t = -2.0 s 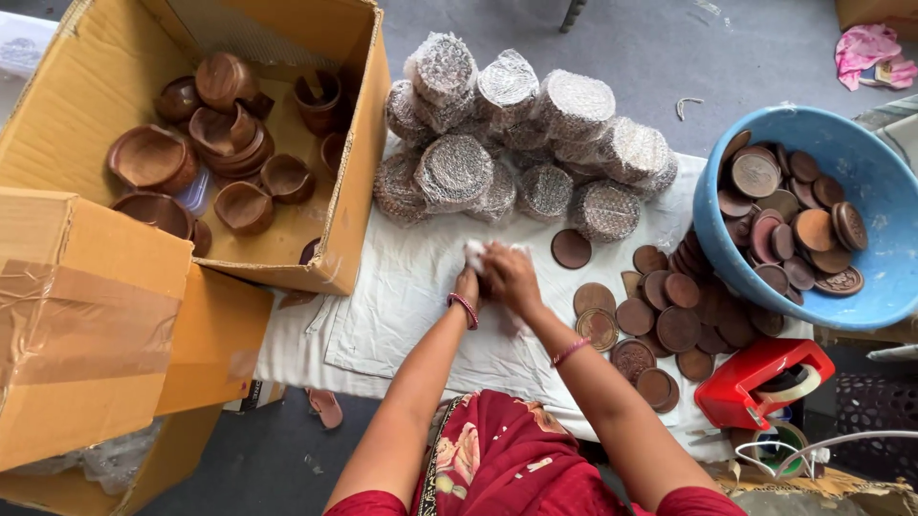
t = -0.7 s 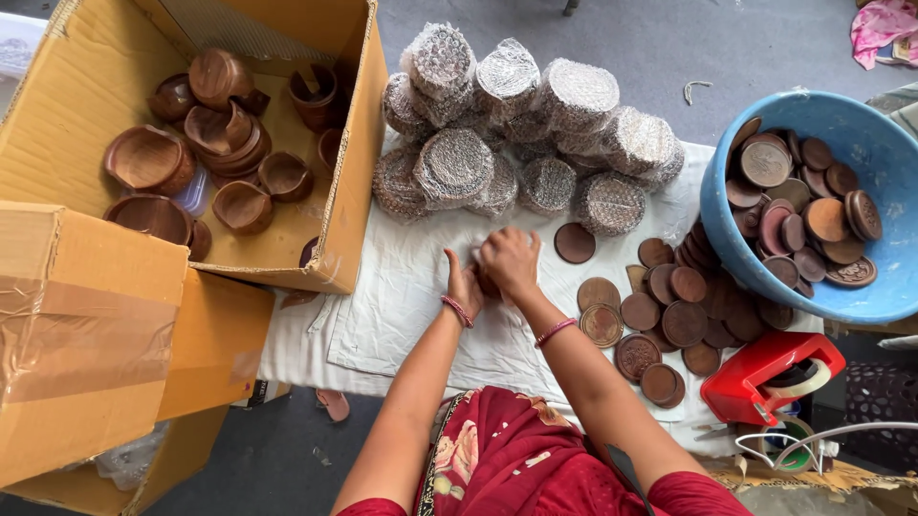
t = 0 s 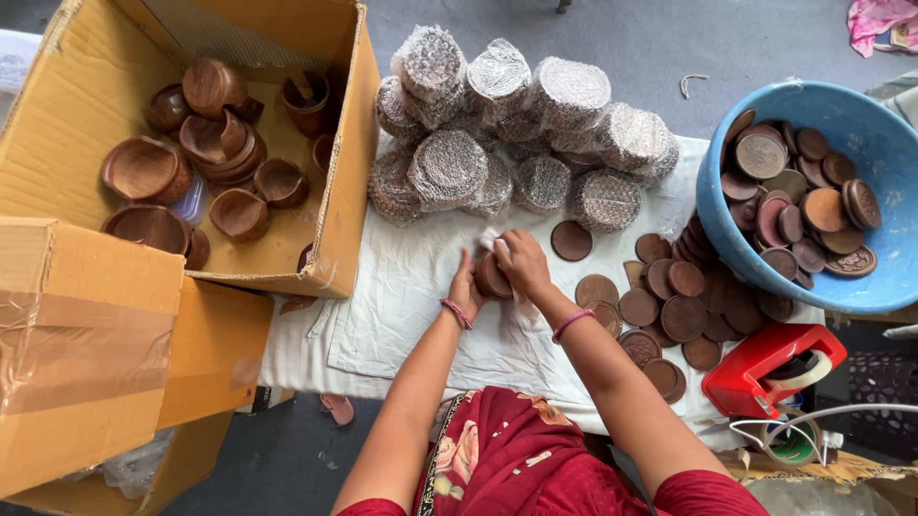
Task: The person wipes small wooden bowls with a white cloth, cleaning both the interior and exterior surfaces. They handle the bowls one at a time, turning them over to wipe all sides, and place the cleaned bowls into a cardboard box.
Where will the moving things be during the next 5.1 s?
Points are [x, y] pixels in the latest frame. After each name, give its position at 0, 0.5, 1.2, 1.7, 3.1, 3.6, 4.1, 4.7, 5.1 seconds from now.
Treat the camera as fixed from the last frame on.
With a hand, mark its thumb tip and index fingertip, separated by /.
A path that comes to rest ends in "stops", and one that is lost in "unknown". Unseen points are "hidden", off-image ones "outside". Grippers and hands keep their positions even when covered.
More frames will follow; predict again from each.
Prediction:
white wiping cloth: [495, 244] [482, 257] [513, 236] [485, 243] [486, 231] [484, 249] [486, 270] [507, 249] [476, 243]
left hand: [462, 247]/[493, 251] [452, 246]/[488, 246] [452, 238]/[483, 242] [444, 243]/[490, 244] [448, 238]/[491, 245] [470, 250]/[487, 252] stops
right hand: [492, 246]/[497, 242] [478, 275]/[474, 255] [506, 247]/[508, 238] [487, 250]/[488, 243] [485, 233]/[488, 229] [474, 256]/[478, 238] [488, 289]/[488, 266] [505, 259]/[511, 237] [472, 251]/[474, 239]

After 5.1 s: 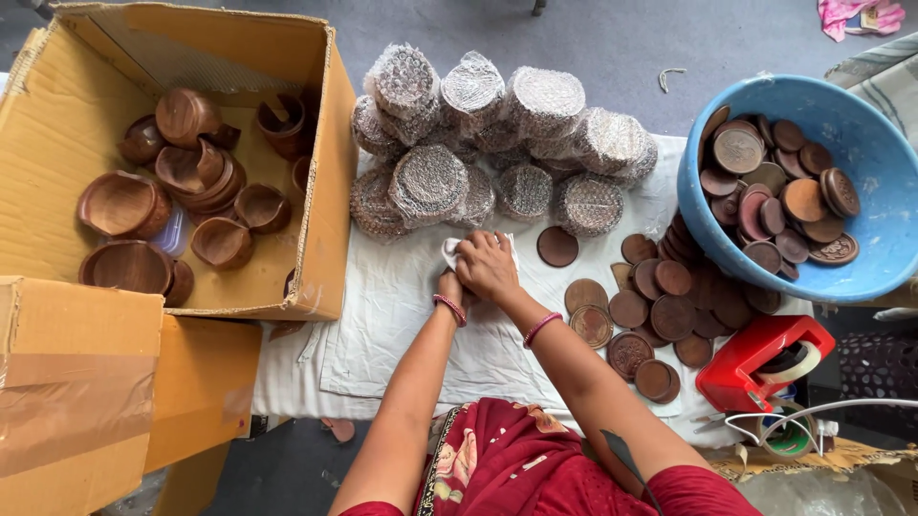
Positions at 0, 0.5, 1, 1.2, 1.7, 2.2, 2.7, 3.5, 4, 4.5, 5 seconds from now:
small dark wooden bowl: [472, 275] [496, 276] [532, 277] [549, 250] [543, 227] [529, 253] [518, 250] [525, 273] [517, 247] [533, 250] [493, 277]
white wiping cloth: [460, 251] [484, 281] [544, 251] [540, 305] [528, 285] [550, 217] [537, 215] [519, 252] [533, 273] [545, 268] [505, 258]
left hand: [459, 257]/[471, 254] [460, 254]/[490, 256] [522, 265]/[529, 254] [532, 253]/[536, 236] [548, 270]/[545, 257] [566, 284]/[539, 267] [541, 275]/[534, 252] [535, 261]/[522, 259] [471, 246]/[516, 239] [534, 261]/[508, 241] [486, 252]/[511, 246]
right hand: [457, 259]/[459, 248] [492, 293]/[495, 276] [537, 228]/[511, 241] [564, 236]/[522, 229] [561, 260]/[526, 251] [548, 198]/[562, 193] [532, 234]/[540, 217] [536, 231]/[513, 220] [515, 269]/[535, 252] [537, 260]/[539, 258] [492, 261]/[507, 253]

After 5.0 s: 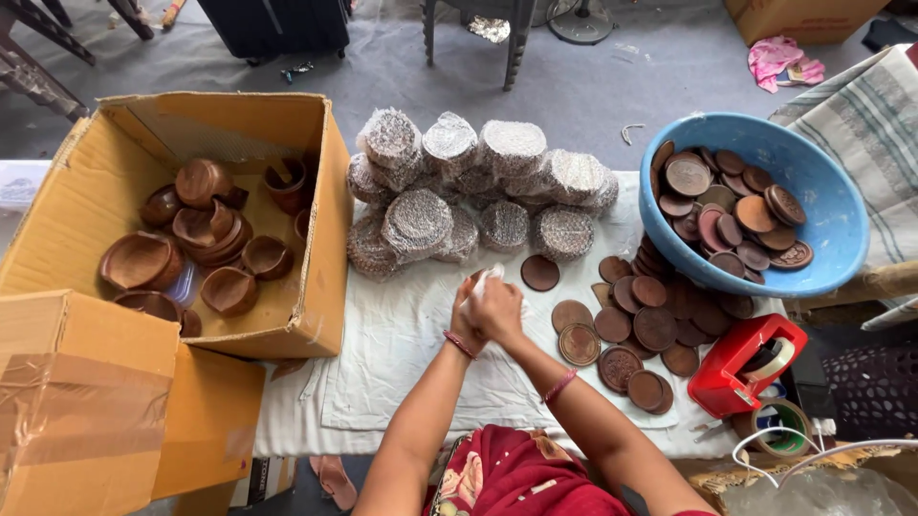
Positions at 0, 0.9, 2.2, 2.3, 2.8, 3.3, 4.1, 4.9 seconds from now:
small dark wooden bowl: [475, 302] [490, 311] [489, 294] [490, 295] [480, 297] [485, 300] [477, 296] [494, 289]
white wiping cloth: [485, 285] [486, 274] [493, 283] [493, 284] [481, 267] [475, 287] [487, 265] [506, 312]
left hand: [467, 280]/[490, 273] [480, 287]/[489, 271] [474, 267]/[496, 257] [475, 270]/[498, 261] [463, 273]/[479, 268] [463, 279]/[475, 283] [456, 267]/[485, 268] [507, 293]/[488, 256]
right hand: [472, 287]/[487, 282] [498, 281]/[488, 292] [476, 305]/[480, 292] [478, 311]/[481, 295] [487, 285]/[484, 289] [474, 302]/[485, 309] [488, 295]/[496, 292] [494, 314]/[493, 306]

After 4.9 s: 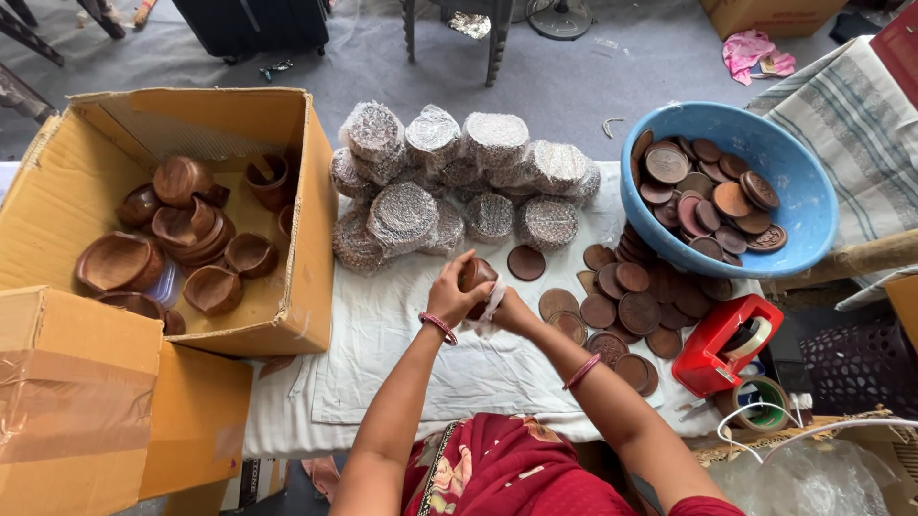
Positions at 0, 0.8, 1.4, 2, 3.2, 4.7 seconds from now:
small dark wooden bowl: [478, 282] [457, 281] [468, 290] [456, 289] [476, 291] [447, 277]
white wiping cloth: [491, 305] [479, 254] [482, 297] [480, 278] [494, 275] [453, 280]
left hand: [491, 286]/[471, 249] [432, 264]/[447, 255] [458, 278]/[460, 257] [437, 271]/[446, 254] [454, 265]/[486, 270] [423, 252]/[463, 260]
right hand: [479, 307]/[477, 300] [493, 256]/[485, 249] [475, 291]/[469, 295] [464, 292]/[467, 279] [491, 265]/[495, 245] [453, 301]/[449, 295]

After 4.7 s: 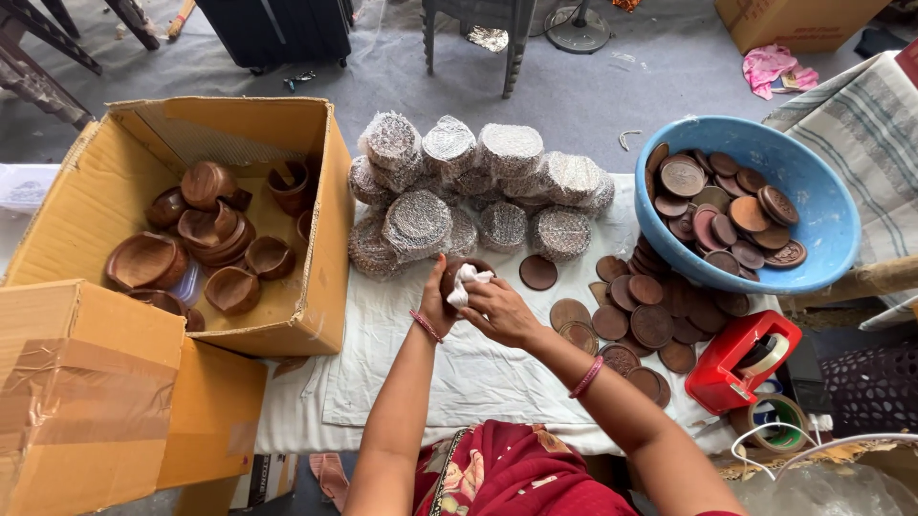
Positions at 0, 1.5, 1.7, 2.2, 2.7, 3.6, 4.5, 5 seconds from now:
small dark wooden bowl: [460, 281] [479, 300] [479, 293] [478, 285] [487, 289] [494, 286] [488, 301] [489, 285]
white wiping cloth: [466, 284] [482, 268] [486, 291] [495, 276] [496, 301] [505, 269] [496, 257] [498, 264]
left hand: [437, 255]/[477, 265] [462, 277]/[473, 273] [479, 281]/[467, 258] [465, 271]/[475, 252] [480, 278]/[481, 255] [487, 273]/[489, 250] [480, 295]/[483, 283] [485, 294]/[485, 263]
right hand: [466, 304]/[462, 299] [485, 294]/[480, 288] [486, 304]/[481, 302] [485, 282]/[489, 258] [492, 289]/[494, 277] [492, 277]/[494, 271] [497, 283]/[484, 265] [496, 279]/[495, 253]

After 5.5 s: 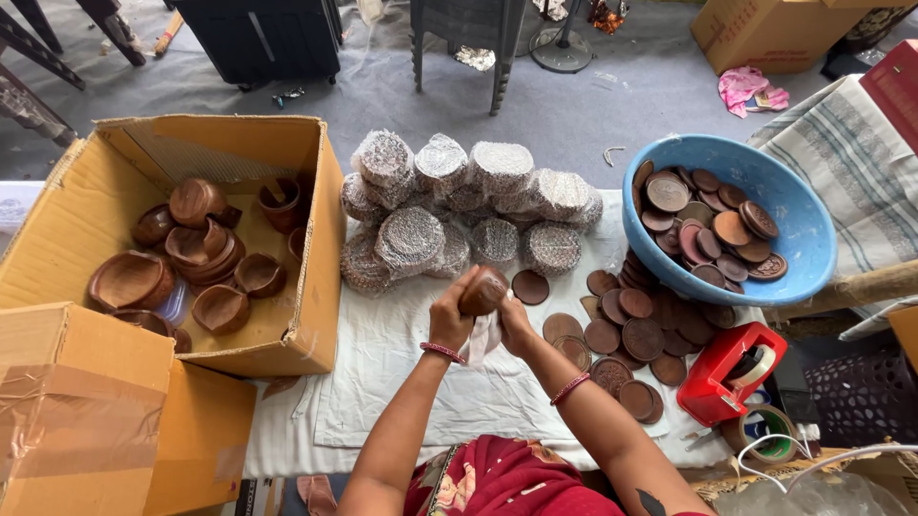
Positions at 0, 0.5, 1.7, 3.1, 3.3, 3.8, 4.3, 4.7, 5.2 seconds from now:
small dark wooden bowl: [482, 291] [481, 299] [495, 313] [482, 330] [483, 332] [482, 336] [481, 325] [477, 314] [480, 322]
white wiping cloth: [483, 334] [491, 284] [497, 281] [482, 303] [483, 305] [488, 301] [510, 299] [494, 309] [501, 318]
left hand: [477, 303]/[475, 266] [497, 326]/[477, 270] [486, 330]/[483, 290] [472, 323]/[476, 301] [471, 325]/[477, 303] [472, 328]/[479, 305] [481, 333]/[476, 303] [471, 315]/[459, 285] [473, 326]/[471, 298]
right hand: [488, 295]/[482, 292] [494, 290]/[486, 268] [507, 295]/[495, 276] [493, 318]/[490, 298] [491, 318]/[490, 300] [490, 323]/[493, 311] [494, 300]/[495, 296] [499, 315]/[504, 305] [495, 313]/[498, 303]

